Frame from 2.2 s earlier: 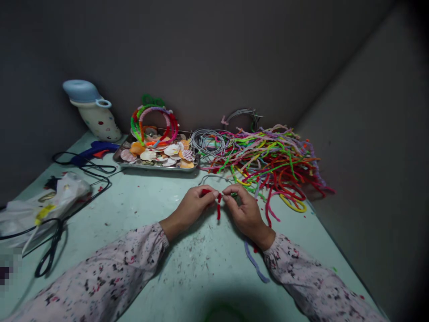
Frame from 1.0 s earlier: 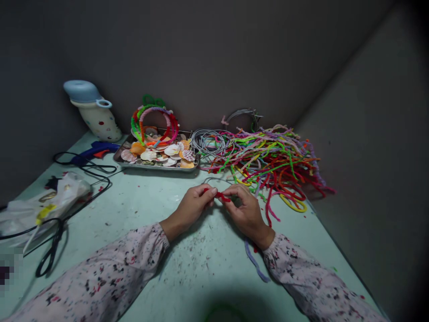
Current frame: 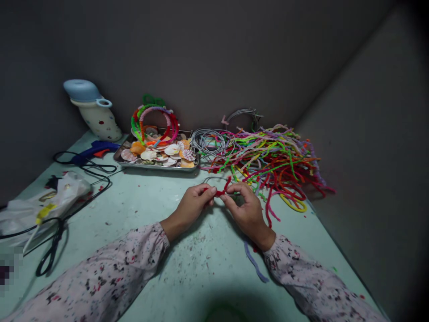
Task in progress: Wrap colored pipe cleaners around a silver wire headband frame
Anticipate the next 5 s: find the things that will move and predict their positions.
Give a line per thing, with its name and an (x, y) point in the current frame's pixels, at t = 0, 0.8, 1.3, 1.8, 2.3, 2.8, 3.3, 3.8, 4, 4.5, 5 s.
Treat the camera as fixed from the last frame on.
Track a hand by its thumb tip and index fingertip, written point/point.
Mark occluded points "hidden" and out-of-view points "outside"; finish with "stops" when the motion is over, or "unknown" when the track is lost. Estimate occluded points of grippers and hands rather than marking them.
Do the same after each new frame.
left hand: (218, 188)/(214, 201) (217, 186)/(212, 200) (216, 187)/(213, 201) (216, 187)/(213, 200) (216, 188)/(215, 200) (217, 189)/(217, 198) (216, 186)/(217, 197) (213, 184)/(211, 193) (213, 184)/(212, 192) (218, 186)/(218, 191) (218, 187)/(216, 192)
right hand: (223, 195)/(228, 194) (226, 197)/(221, 196) (226, 196)/(221, 195) (225, 196)/(222, 193) (224, 196)/(223, 193) (227, 193)/(225, 198) (230, 190)/(228, 195) (231, 189)/(229, 195) (231, 189)/(229, 196) (230, 190)/(228, 196) (228, 191)/(225, 195)

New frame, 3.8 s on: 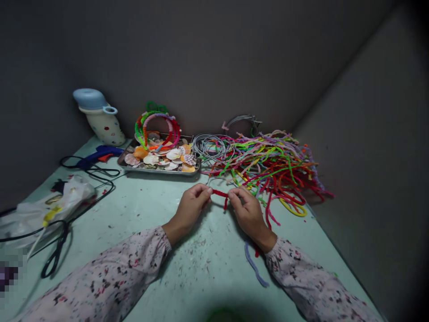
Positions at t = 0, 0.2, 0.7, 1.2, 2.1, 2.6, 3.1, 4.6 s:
left hand: (214, 189)/(211, 197) (213, 188)/(213, 196) (218, 190)/(218, 195) (218, 191)/(217, 196) (218, 193)/(215, 192) (220, 193)/(218, 196) stops
right hand: (231, 193)/(228, 199) (231, 193)/(228, 199) (230, 194)/(227, 200) (228, 195)/(225, 199) (225, 200)/(222, 197) stops

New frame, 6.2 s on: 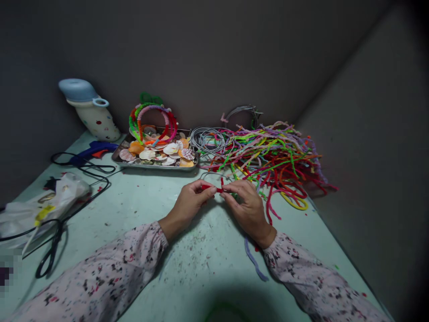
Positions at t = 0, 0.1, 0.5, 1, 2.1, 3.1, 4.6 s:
right hand: (224, 194)/(223, 189) (224, 194)/(223, 189) (223, 194)/(222, 191) (223, 194)/(223, 194) (226, 192)/(225, 199) (224, 195)/(224, 194) (225, 194)/(227, 198)

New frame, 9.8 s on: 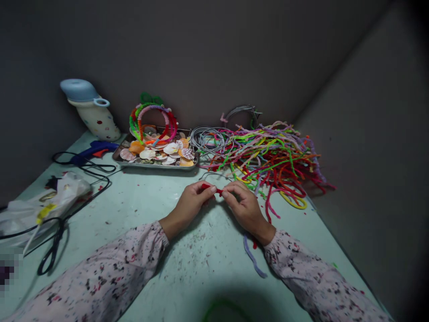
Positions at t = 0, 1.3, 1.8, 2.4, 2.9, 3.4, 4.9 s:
right hand: (224, 193)/(223, 196) (225, 193)/(224, 187) (224, 194)/(222, 193) (225, 193)/(222, 192) (226, 195)/(220, 192) (223, 195)/(222, 192) (221, 196)/(223, 195)

